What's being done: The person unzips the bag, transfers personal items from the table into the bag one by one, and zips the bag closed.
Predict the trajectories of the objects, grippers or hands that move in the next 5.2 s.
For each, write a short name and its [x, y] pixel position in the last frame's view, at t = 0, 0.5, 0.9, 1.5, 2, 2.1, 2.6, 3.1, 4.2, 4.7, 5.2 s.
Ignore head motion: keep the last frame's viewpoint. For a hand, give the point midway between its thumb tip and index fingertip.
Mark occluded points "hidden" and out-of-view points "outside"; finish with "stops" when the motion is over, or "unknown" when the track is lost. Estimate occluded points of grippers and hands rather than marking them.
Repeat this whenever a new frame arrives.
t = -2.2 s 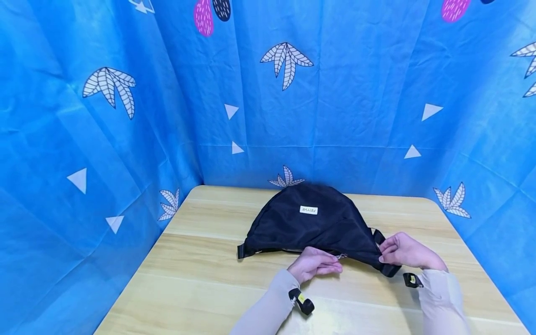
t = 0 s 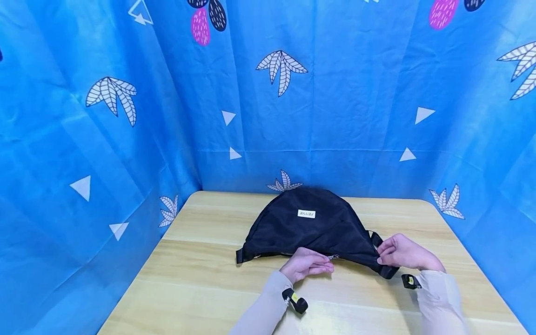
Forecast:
left hand: [328, 263] [327, 264] [325, 264] [321, 263] [316, 263] [315, 263] [315, 263] [311, 262] [307, 262] stops

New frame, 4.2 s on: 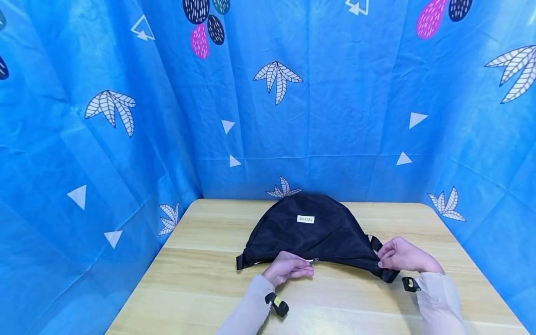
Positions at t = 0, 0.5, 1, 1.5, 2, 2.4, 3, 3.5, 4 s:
left hand: [307, 267] [305, 266] [303, 267] [301, 266] [301, 266] [299, 265] stops

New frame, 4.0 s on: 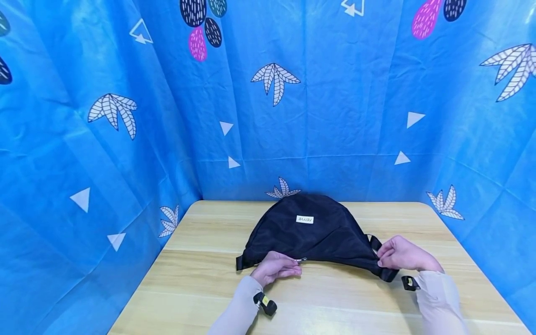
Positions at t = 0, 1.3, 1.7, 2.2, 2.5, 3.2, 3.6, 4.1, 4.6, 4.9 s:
left hand: [295, 266] [292, 266] [292, 266] [292, 266] [289, 266] [287, 266] [286, 266] stops

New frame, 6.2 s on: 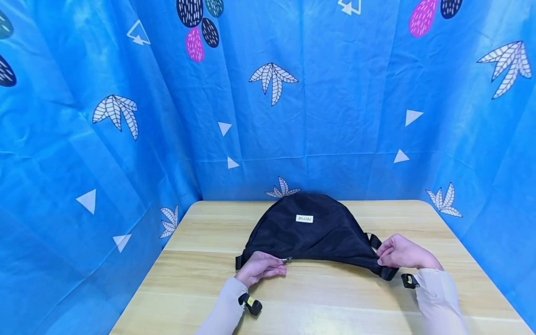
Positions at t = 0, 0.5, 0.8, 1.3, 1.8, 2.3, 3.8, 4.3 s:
left hand: [279, 265] [279, 266] [278, 265] [277, 265] [269, 263] [268, 264] [265, 264] [264, 264]

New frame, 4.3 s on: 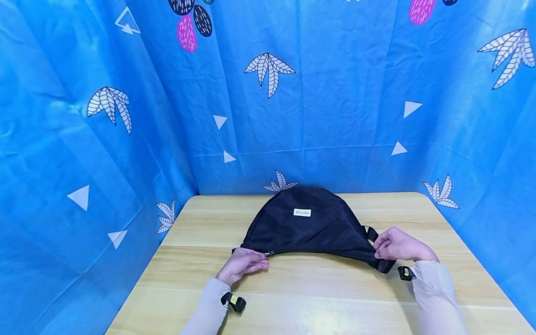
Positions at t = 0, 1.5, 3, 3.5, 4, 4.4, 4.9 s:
left hand: [261, 260] [252, 260] [241, 260] [236, 261] stops

